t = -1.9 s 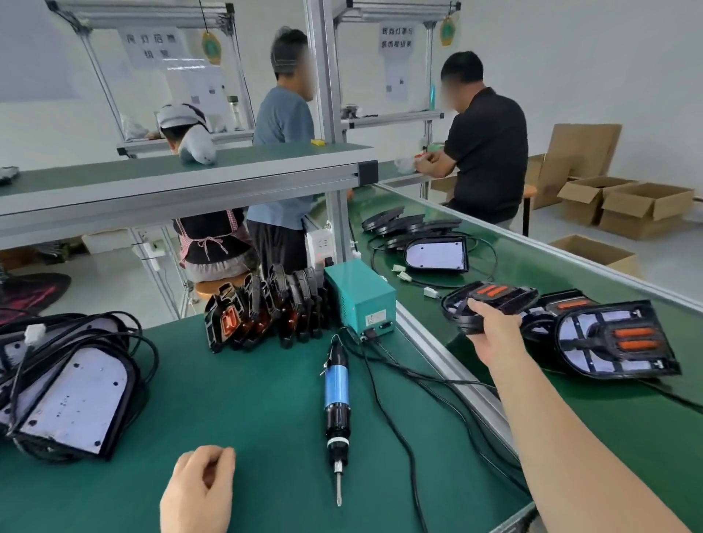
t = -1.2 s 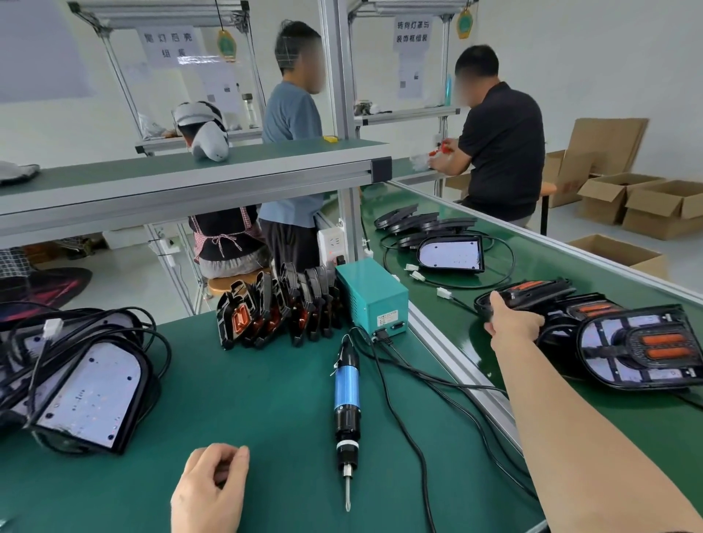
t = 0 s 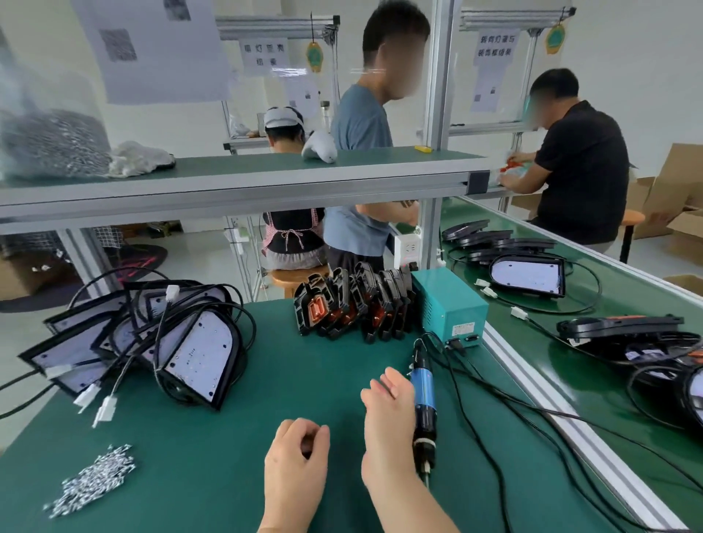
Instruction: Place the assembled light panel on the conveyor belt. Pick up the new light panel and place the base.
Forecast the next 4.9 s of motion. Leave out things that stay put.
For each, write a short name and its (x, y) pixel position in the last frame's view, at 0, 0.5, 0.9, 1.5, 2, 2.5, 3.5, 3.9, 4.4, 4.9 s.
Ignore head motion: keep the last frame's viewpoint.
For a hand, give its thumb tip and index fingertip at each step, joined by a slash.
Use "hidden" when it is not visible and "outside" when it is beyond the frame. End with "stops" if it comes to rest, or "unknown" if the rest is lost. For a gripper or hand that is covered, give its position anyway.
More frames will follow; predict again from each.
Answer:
white LED light panel with black rim and cable: (203, 354) (203, 354) (199, 354) (268, 422) (269, 471) (289, 448) (289, 434) (290, 437) (290, 439) (289, 446)
black base frame with orange strips: (334, 301) (334, 301) (334, 301) (334, 301) (334, 301) (334, 301) (325, 305) (324, 313) (321, 318) (283, 311)
left hand: (323, 428)/(325, 443) (213, 402)/(163, 418) (204, 378)/(158, 390) (225, 394)/(229, 370) (253, 400)/(252, 396) (255, 444)/(256, 403) (255, 447)/(260, 408) (255, 445)/(262, 407) (255, 441)/(261, 404) (247, 419)/(261, 411)
right hand: (368, 394)/(381, 372) (330, 425)/(332, 392) (327, 424)/(328, 393) (312, 414)/(338, 364) (281, 421)/(292, 419) (318, 372)/(327, 399) (325, 329)/(316, 312) (318, 336)/(316, 318) (313, 333)/(312, 322) (301, 283)/(295, 274)

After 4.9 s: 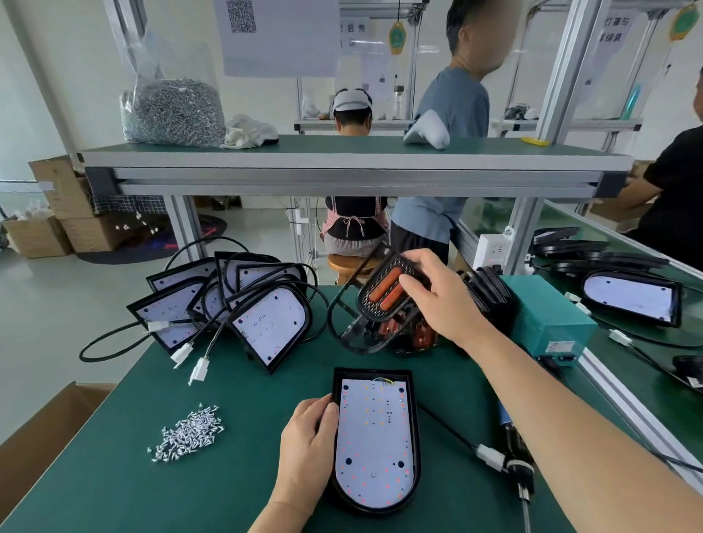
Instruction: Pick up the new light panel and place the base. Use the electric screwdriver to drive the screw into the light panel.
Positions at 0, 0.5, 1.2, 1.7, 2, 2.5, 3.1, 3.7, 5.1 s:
black base frame with orange strips: (381, 301) (380, 416) (376, 429) (378, 439) (376, 441) (377, 449) (374, 449) (382, 453) (382, 453)
blue and black electric screwdriver: (510, 429) (510, 429) (510, 429) (510, 429) (510, 429) (510, 429) (510, 429) (510, 429) (547, 367)
left hand: (331, 403)/(344, 398) (329, 403)/(347, 404) (329, 405)/(348, 400) (342, 405)/(346, 403) (342, 407)/(346, 402) (344, 417)/(352, 424) (340, 412)/(343, 402) (211, 428)/(212, 425) (383, 422)/(388, 404)
right hand: (401, 274)/(394, 265) (381, 354)/(373, 363) (383, 363)/(373, 366) (380, 370)/(374, 345) (377, 415)/(398, 365) (386, 442)/(399, 390) (399, 420)/(419, 381) (473, 398)/(486, 376) (528, 342)/(511, 325)

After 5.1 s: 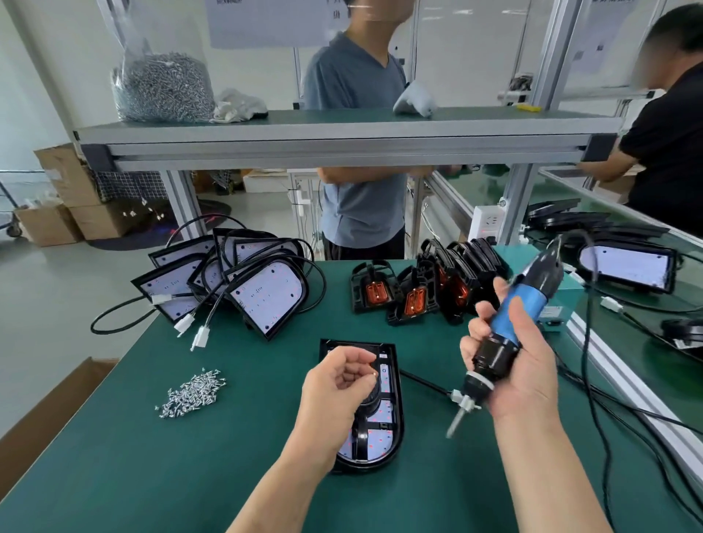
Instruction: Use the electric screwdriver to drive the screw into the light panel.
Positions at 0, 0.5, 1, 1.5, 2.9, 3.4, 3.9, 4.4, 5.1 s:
blue and black electric screwdriver: (516, 319) (485, 296) (489, 297) (491, 298) (477, 264) (455, 279) (444, 277) (429, 282) (498, 328)
small silver screw: (373, 374) (386, 387) (386, 379) (385, 379) (398, 350) (397, 367) (396, 369) (396, 369) hidden
left hand: (370, 378)/(374, 361) (378, 386)/(386, 365) (384, 388)/(388, 364) (383, 388)/(387, 367) (375, 379)/(340, 368) (375, 391)/(350, 366) (374, 390)/(350, 365) (373, 391)/(351, 368) (369, 379)/(326, 355)
right hand: (504, 299)/(491, 285) (467, 268)/(471, 258) (475, 261)/(480, 262) (479, 262)/(485, 262) (456, 242)/(473, 247) (430, 262)/(444, 267) (415, 268)/(430, 269) (398, 281)/(410, 275) (506, 292)/(497, 299)

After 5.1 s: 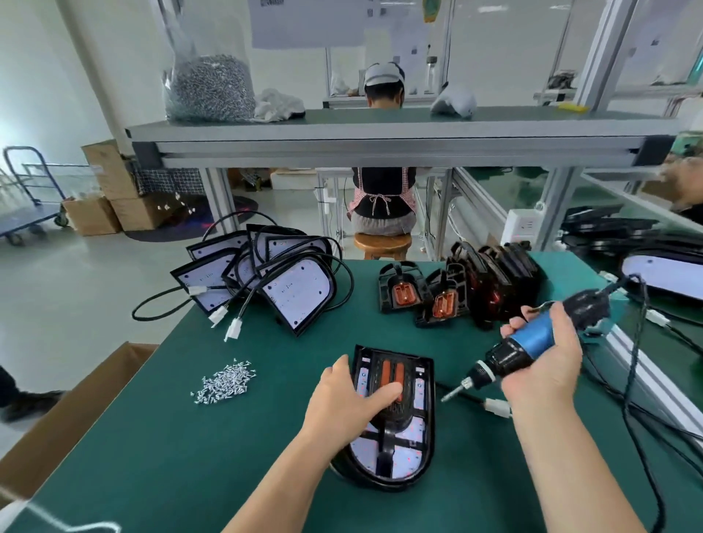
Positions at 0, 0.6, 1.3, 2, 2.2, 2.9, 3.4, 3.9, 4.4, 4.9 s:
blue and black electric screwdriver: (535, 337) (541, 368) (538, 344) (536, 342) (541, 342) (541, 354) (539, 344) (497, 335) (483, 340) (479, 345)
small silver screw: hidden hidden (406, 403) (411, 405) (412, 405) (409, 408) (403, 404) (422, 437) hidden hidden
left hand: (397, 381)/(353, 354) (248, 373)/(252, 368) (399, 411)/(400, 400) (409, 416)/(410, 409) (410, 413)/(411, 404) (403, 413)/(414, 385) (404, 419)/(405, 379) (393, 401)/(361, 400) stops
right hand: (545, 301)/(533, 307) (553, 337)/(528, 340) (535, 303)/(534, 313) (532, 302)/(535, 313) (538, 300)/(539, 310) (536, 313)/(541, 321) (532, 304)/(537, 314) (469, 312)/(481, 317) (450, 317)/(464, 322) (441, 330)/(457, 334)

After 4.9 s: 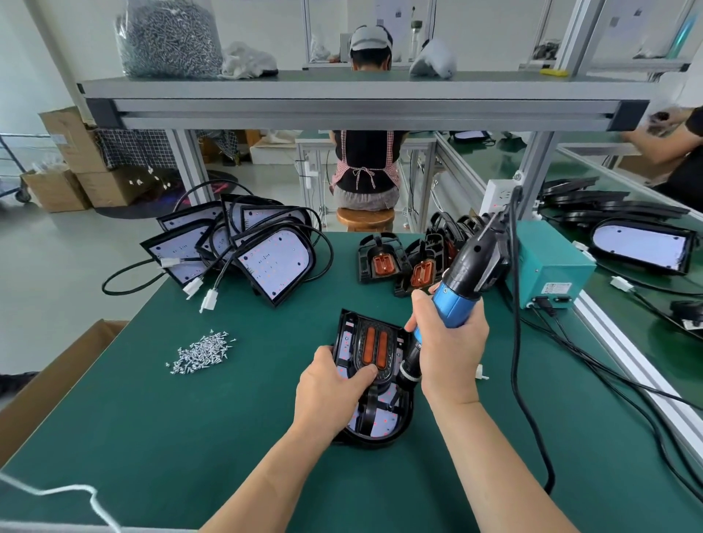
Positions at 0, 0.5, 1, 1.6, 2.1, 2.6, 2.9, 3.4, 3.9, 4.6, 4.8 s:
blue and black electric screwdriver: (451, 306) (472, 292) (501, 304) (504, 303) (486, 291) (491, 283) (493, 284) (489, 296) (477, 290) (416, 289) (410, 290)
small silver screw: hidden hidden hidden hidden (364, 368) (365, 359) (365, 358) (361, 361) (352, 361) (346, 387) (345, 388)
left hand: (370, 361)/(344, 362) (376, 361)/(346, 365) (224, 352)/(216, 356) (221, 339)/(222, 345) (359, 365)/(360, 355) (364, 369)/(365, 358) (365, 369)/(363, 358) (359, 367)/(367, 352) (353, 375)/(343, 342) (384, 404)/(346, 380) (383, 406)/(349, 376)
right hand: (416, 293)/(431, 296) (438, 270)/(450, 265) (484, 272)/(495, 275) (489, 271)/(501, 277) (472, 254)/(482, 263) (480, 246)/(489, 255) (481, 246)/(490, 254) (478, 259)/(488, 265) (464, 252)/(473, 261) (388, 268)/(402, 271) (384, 269)/(398, 273)

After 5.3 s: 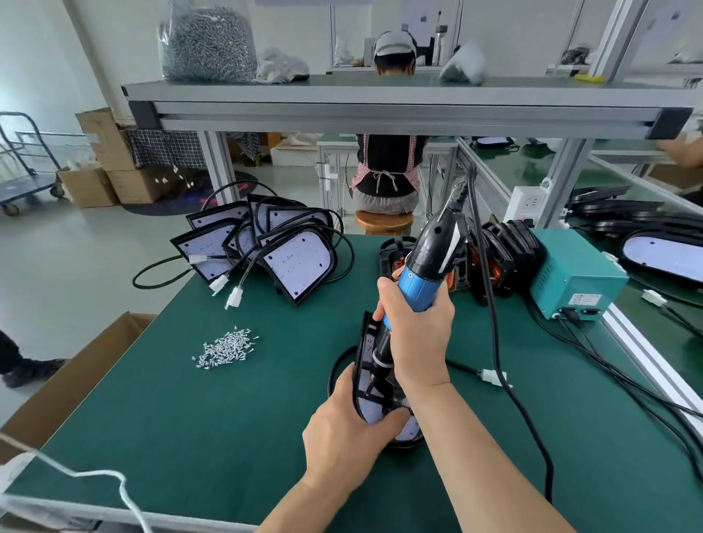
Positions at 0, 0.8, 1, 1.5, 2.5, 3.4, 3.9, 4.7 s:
blue and black electric screwdriver: (415, 290) (526, 308) (546, 327) (549, 326) (531, 301) (517, 286) (465, 241) (436, 241)
small silver screw: hidden hidden hidden hidden (396, 363) (390, 341) (382, 321) (374, 323)
left hand: (407, 408)/(373, 367) (307, 351)/(305, 347) (242, 348)/(239, 341) (242, 336)/(245, 338) (391, 373)/(385, 357) (378, 350)/(365, 321) (396, 355)/(381, 347) (396, 355)/(382, 344)
right hand: (383, 282)/(395, 280) (508, 272)/(521, 277) (535, 294)/(544, 302) (539, 288)/(546, 299) (522, 260)/(525, 268) (506, 250)/(514, 259) (444, 219)/(455, 225) (412, 222)/(422, 226)

